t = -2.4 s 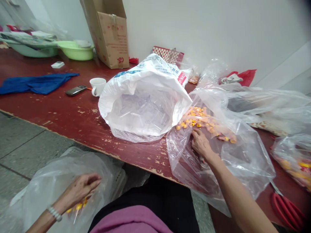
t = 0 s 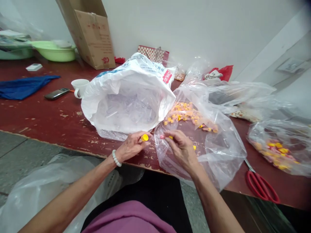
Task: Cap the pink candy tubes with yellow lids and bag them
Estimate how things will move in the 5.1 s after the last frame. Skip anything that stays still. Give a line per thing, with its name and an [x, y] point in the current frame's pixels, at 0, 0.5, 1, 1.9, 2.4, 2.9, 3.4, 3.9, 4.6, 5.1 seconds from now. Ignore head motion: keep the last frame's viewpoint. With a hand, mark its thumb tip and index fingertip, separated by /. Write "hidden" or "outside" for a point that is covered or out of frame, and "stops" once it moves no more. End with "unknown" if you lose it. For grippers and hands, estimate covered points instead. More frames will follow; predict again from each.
pink candy tube with yellow lid: [144, 138] [137, 147] [134, 148] [140, 155] [126, 149] [135, 114] [135, 120] [135, 134] [138, 151] [129, 151]
pink candy tube with yellow lid: [167, 137] [150, 149] [151, 151] [143, 159] [127, 150] [134, 113] [136, 119] [140, 133] [139, 156] [129, 153]
pink candy tube with yellow lid: hidden hidden hidden hidden hidden hidden [177, 131] [165, 125] [150, 156] [142, 155]
left hand: [149, 142]/[151, 137] [148, 158]/[151, 150] [147, 157]/[151, 146] [152, 164]/[150, 165] [141, 154]/[138, 151] [130, 117]/[135, 116] [132, 120]/[135, 120] [145, 139]/[144, 137] [149, 161]/[146, 161] [143, 156]/[146, 152]
right hand: [169, 138]/[166, 135] [158, 147]/[154, 141] [160, 150]/[158, 142] [163, 143]/[158, 136] [168, 129]/[165, 128] [172, 118]/[170, 117] [176, 130]/[178, 129] [164, 126]/[166, 122] [151, 131]/[151, 125] [134, 177]/[142, 145]

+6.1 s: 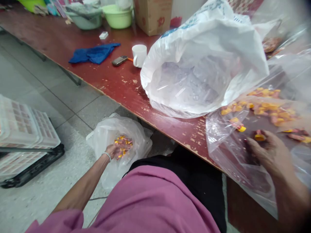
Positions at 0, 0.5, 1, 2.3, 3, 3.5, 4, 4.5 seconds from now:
pink candy tube with yellow lid: [259, 136] [251, 130] [268, 133] [196, 137] [172, 95] [179, 99] [187, 116] [192, 133]
pink candy tube with yellow lid: [239, 126] [239, 126] [239, 126] [239, 126] [240, 126] [260, 128] [214, 133] [205, 133]
left hand: [125, 147]/[122, 146] [147, 108]/[151, 105] [165, 91]/[170, 93] [198, 125]/[197, 138] [170, 98]/[175, 97] [181, 106]/[183, 101] [198, 121]/[193, 115] [205, 136]/[206, 141]

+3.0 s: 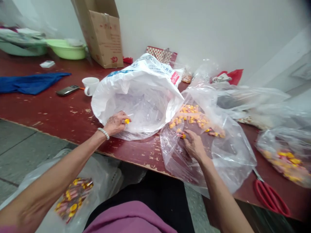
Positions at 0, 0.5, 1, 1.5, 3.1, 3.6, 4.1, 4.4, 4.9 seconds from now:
pink candy tube with yellow lid: [126, 121] [129, 125] [131, 142] [137, 156] [73, 193] hidden hidden hidden hidden
pink candy tube with yellow lid: [182, 135] [190, 135] [157, 150] [152, 151] [84, 186] hidden hidden hidden hidden
pink candy tube with yellow lid: hidden hidden [194, 152] [194, 152] hidden hidden [196, 145] [196, 142] [145, 160]
left hand: [126, 123]/[131, 121] [135, 130]/[137, 124] [144, 143]/[142, 137] [151, 155]/[154, 158] [86, 173]/[90, 177] [77, 176]/[75, 175] [120, 115]/[123, 111] [125, 120]/[124, 112] [147, 158]/[150, 160]
right hand: [187, 138]/[184, 131] [189, 135]/[190, 134] [159, 151]/[160, 146] [143, 167]/[156, 141] unknown

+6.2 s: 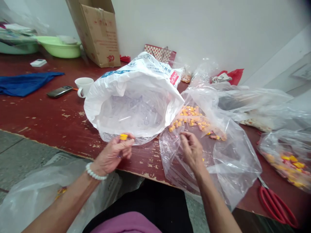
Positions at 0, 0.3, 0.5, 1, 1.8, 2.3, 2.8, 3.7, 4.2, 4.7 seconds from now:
pink candy tube with yellow lid: [123, 138] [106, 124] [104, 120] [123, 120] [109, 120] [138, 157] [147, 172] [148, 168] [137, 120] [140, 124]
pink candy tube with yellow lid: hidden hidden hidden hidden [192, 139] [200, 140] [162, 172] [159, 173] [139, 120] [141, 125]
left hand: [134, 141]/[135, 138] [119, 126]/[116, 122] [115, 120]/[112, 118] [124, 122]/[128, 121] [123, 121]/[121, 121] [152, 168]/[152, 157] [165, 185]/[166, 180] [162, 178]/[163, 179] [137, 125]/[141, 122] [137, 123]/[139, 125]
right hand: [182, 138]/[180, 132] [187, 120]/[188, 119] unknown

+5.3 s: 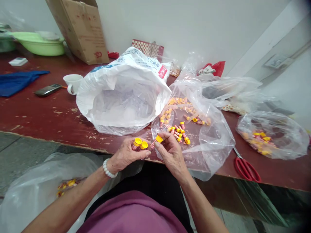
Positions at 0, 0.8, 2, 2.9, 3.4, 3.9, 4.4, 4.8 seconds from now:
pink candy tube with yellow lid: [137, 142] [139, 150] hidden hidden hidden hidden hidden hidden
pink candy tube with yellow lid: [143, 146] [146, 152] hidden hidden hidden hidden hidden hidden
pink candy tube with yellow lid: [156, 141] [153, 153] hidden hidden hidden hidden hidden hidden
pink candy tube with yellow lid: hidden hidden hidden [181, 140] [170, 135] [144, 142] [127, 121] [117, 108]
left hand: [151, 152]/[152, 148] [154, 159]/[154, 155] [84, 182]/[82, 181] [114, 109]/[119, 103] [134, 123]/[135, 120] [142, 149]/[147, 148] [138, 132]/[139, 140] [122, 113]/[124, 110]
right hand: [156, 143]/[157, 136] [139, 175]/[154, 147] [176, 136]/[178, 134] [180, 139]/[183, 137] [173, 134]/[175, 132] [150, 150]/[147, 142] [173, 141]/[169, 130] [187, 137]/[188, 135]

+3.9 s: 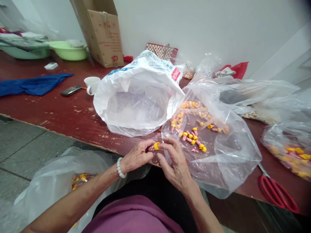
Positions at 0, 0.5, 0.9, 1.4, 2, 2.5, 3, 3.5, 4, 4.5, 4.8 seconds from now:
pink candy tube with yellow lid: [155, 147] [139, 123] [130, 110] [138, 113] [138, 133] [144, 149] [150, 147] [150, 111] [148, 115] [144, 110] [149, 135]
pink candy tube with yellow lid: hidden hidden [202, 145] [199, 142] [163, 148] [159, 149] [157, 148] [152, 113] [150, 115] [148, 111] [156, 136]
pink candy tube with yellow lid: hidden hidden hidden hidden hidden hidden hidden [191, 141] [199, 140] [193, 139] [170, 137]
left hand: [152, 154]/[157, 153] [149, 135]/[150, 144] [134, 115]/[136, 112] [138, 115]/[142, 114] [151, 136]/[150, 130] [160, 156]/[162, 155] [161, 155]/[162, 154] [147, 114]/[153, 113] [144, 115]/[148, 117] [148, 116]/[148, 114] [161, 144]/[162, 141]
right hand: [161, 156]/[158, 148] [186, 149]/[182, 136] [201, 145]/[202, 143] [201, 144]/[202, 140] [167, 151]/[169, 143] [154, 163]/[163, 140] [148, 167]/[156, 145] [198, 140]/[194, 136] [197, 141]/[198, 139] [196, 139]/[196, 136] [172, 137]/[172, 132]

